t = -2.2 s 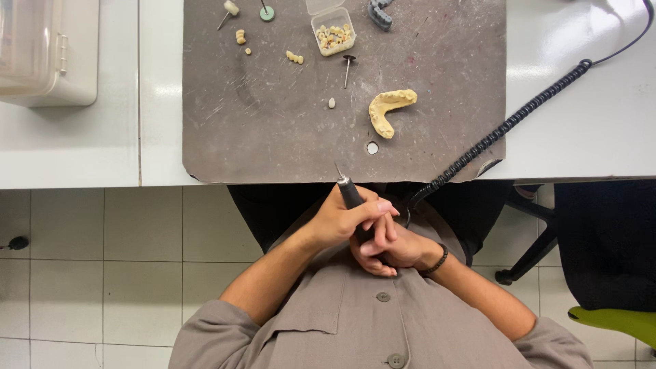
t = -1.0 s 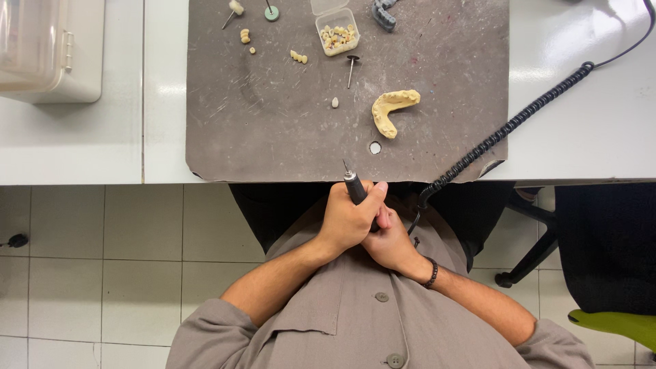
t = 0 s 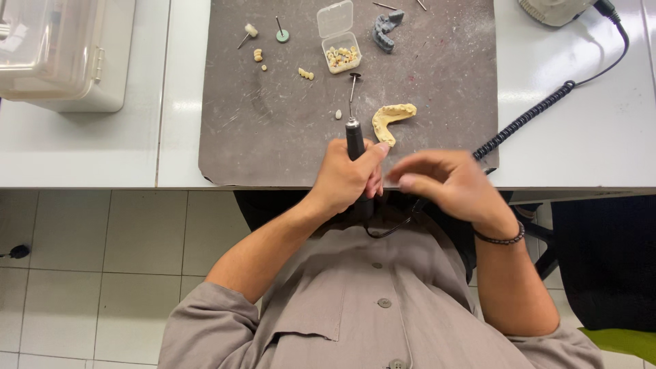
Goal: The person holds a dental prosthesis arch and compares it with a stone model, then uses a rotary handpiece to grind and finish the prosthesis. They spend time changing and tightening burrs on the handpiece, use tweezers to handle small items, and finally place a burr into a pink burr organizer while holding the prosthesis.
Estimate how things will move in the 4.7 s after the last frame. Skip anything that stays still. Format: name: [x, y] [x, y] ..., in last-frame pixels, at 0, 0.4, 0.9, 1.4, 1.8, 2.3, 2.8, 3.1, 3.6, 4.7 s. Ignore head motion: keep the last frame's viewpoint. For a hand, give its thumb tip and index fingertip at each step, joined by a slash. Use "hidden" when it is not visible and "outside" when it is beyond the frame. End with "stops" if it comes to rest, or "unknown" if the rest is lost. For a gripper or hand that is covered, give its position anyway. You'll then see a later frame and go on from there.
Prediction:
black corded rotary handpiece: [359, 167] [380, 187] [375, 192] [362, 165] [367, 191] [376, 204] [377, 210] [337, 202] [405, 220] hidden
left hand: [387, 145]/[376, 174] [405, 172]/[398, 195] [402, 172]/[387, 202] [387, 143]/[376, 176] [393, 173]/[381, 199] [400, 194]/[394, 215] [402, 201]/[387, 224] [365, 189]/[348, 210] [397, 225]/[391, 221] [403, 244]/[402, 242]
right hand: [400, 182]/[390, 170] [394, 142]/[387, 136] [417, 134]/[403, 127] [357, 209]/[363, 197] [398, 171]/[383, 154] [391, 166]/[381, 163] [400, 155]/[390, 156] [433, 258]/[442, 264] [448, 226]/[446, 223] [436, 266]/[445, 272]

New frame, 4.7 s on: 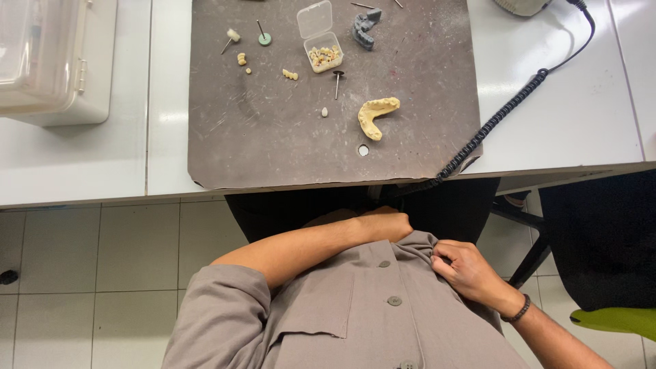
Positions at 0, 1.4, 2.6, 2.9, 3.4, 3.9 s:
left hand: [398, 239]/[398, 237] [381, 218]/[375, 212] [384, 235]/[383, 231] [381, 236]/[378, 233] [374, 240]/[373, 235] [372, 237]/[369, 236]
right hand: [432, 258]/[441, 263] [425, 241]/[433, 218] [412, 251]/[422, 255] [413, 251]/[423, 257] [408, 256]/[421, 261] [411, 252]/[416, 255]

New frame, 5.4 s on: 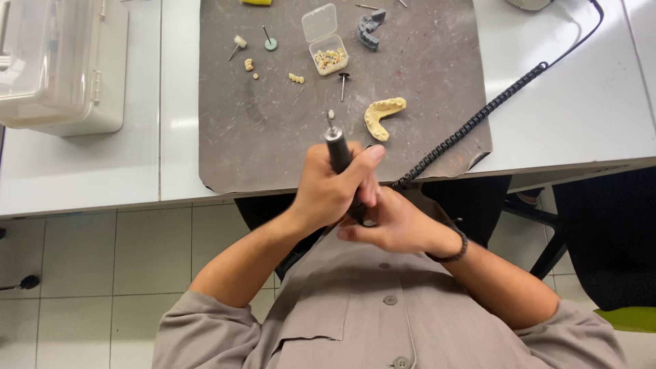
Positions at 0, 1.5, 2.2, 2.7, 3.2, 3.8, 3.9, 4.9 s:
black corded rotary handpiece: [345, 172] [361, 122] [359, 155] [362, 209] [363, 198] [357, 179] [357, 177] [347, 129]
left hand: [376, 153]/[365, 185] [400, 124]/[377, 146] [393, 140]/[370, 170] [398, 183]/[377, 215] [394, 166]/[380, 201] [391, 197]/[371, 206] [395, 183]/[372, 200] [376, 109]/[361, 142]
right hand: [341, 232]/[340, 207] [353, 186]/[377, 182] [351, 188]/[355, 181] [359, 214]/[374, 214] [355, 200]/[368, 199] [362, 232]/[379, 227] [357, 229]/[375, 224] [345, 166]/[347, 154]

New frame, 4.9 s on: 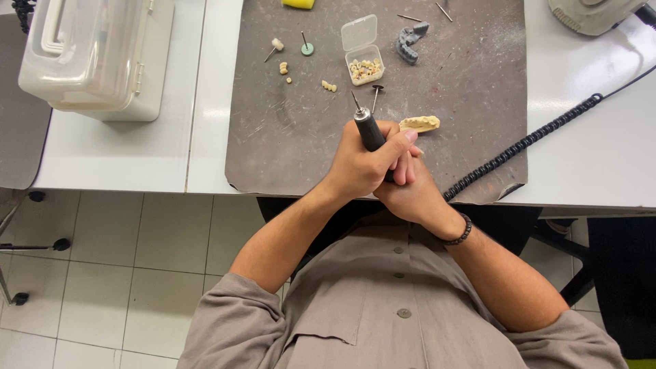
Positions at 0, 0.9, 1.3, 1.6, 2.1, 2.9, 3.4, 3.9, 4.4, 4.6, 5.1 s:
black corded rotary handpiece: [377, 147] [385, 163] [385, 182] [385, 189] [384, 192] [381, 192] [389, 185] [394, 196] [380, 234] [381, 265] [374, 285]
left hand: [411, 132]/[391, 164] [431, 158]/[426, 165] [427, 188]/[410, 210] [425, 199]/[404, 219] [423, 206]/[397, 225] [419, 198]/[392, 220] [425, 180]/[399, 198] [424, 194]/[406, 216] [388, 249]/[377, 252] [384, 280]/[372, 282] [381, 299]/[364, 296]
right hand: [370, 181]/[374, 169] [372, 171]/[377, 160] [372, 214]/[373, 201] [376, 227]/[378, 218] [369, 232]/[377, 235] [368, 238]/[385, 241] [421, 147]/[405, 136] [417, 147]/[407, 145] [437, 233]/[434, 219] [435, 282]/[439, 265] [477, 278]/[481, 272]

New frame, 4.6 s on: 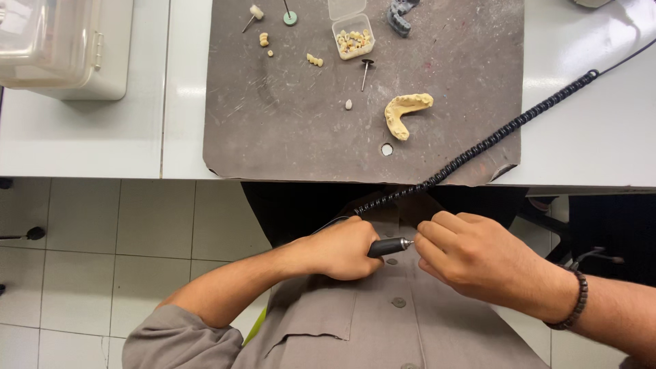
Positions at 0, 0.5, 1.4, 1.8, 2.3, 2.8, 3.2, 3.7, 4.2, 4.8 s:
black corded rotary handpiece: [371, 249] [364, 269] [402, 199] hidden hidden hidden hidden [383, 215] [279, 90] [285, 94]
left hand: [374, 264]/[362, 265] [371, 282]/[354, 280] [393, 204]/[391, 201] [394, 184]/[399, 177] [410, 217]/[408, 213] [406, 219]/[405, 216] [406, 220]/[403, 217] [394, 235]/[370, 229] [295, 66]/[287, 78] [301, 71]/[297, 82]
right hand: [426, 265]/[431, 248] [467, 259]/[472, 253] [449, 226]/[458, 216] [458, 253]/[460, 241] [438, 239]/[447, 240] [440, 236]/[449, 237] [443, 239]/[450, 242] [480, 260]/[492, 264] [482, 214]/[487, 216] [548, 146]/[542, 156]

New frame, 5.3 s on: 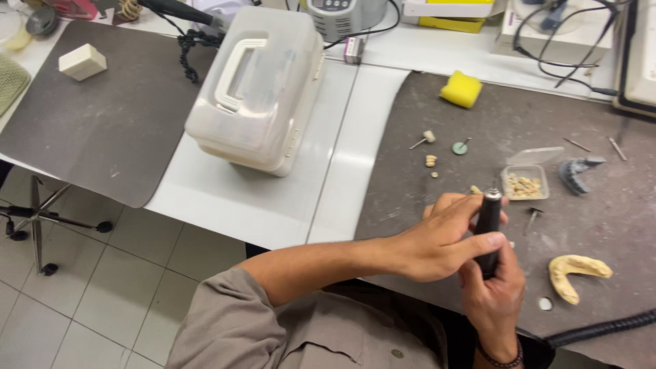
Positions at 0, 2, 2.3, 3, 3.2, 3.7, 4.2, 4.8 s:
black corded rotary handpiece: [488, 236] hidden hidden hidden [505, 224] [460, 200] [492, 226] [456, 266]
steel ring-handled forceps: hidden hidden hidden [95, 78] [109, 108] [233, 192] [398, 216] [422, 227]
right hand: [464, 253]/[478, 229] [376, 195]/[384, 208] [377, 196]/[385, 209] [453, 195]/[462, 210] [481, 202]/[492, 218] [445, 204]/[448, 212] [484, 239]/[471, 237] [444, 279]/[446, 274]

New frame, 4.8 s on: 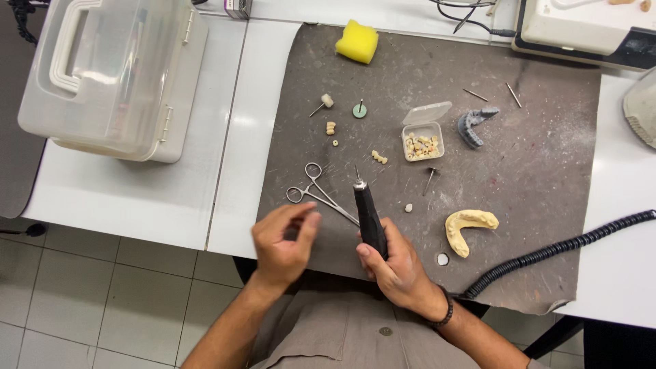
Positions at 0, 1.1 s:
black corded rotary handpiece: [372, 229] [359, 233]
left hand: [318, 212]/[316, 198] [387, 234]/[365, 257]
right hand: [359, 244]/[364, 238] [355, 270]/[354, 252]

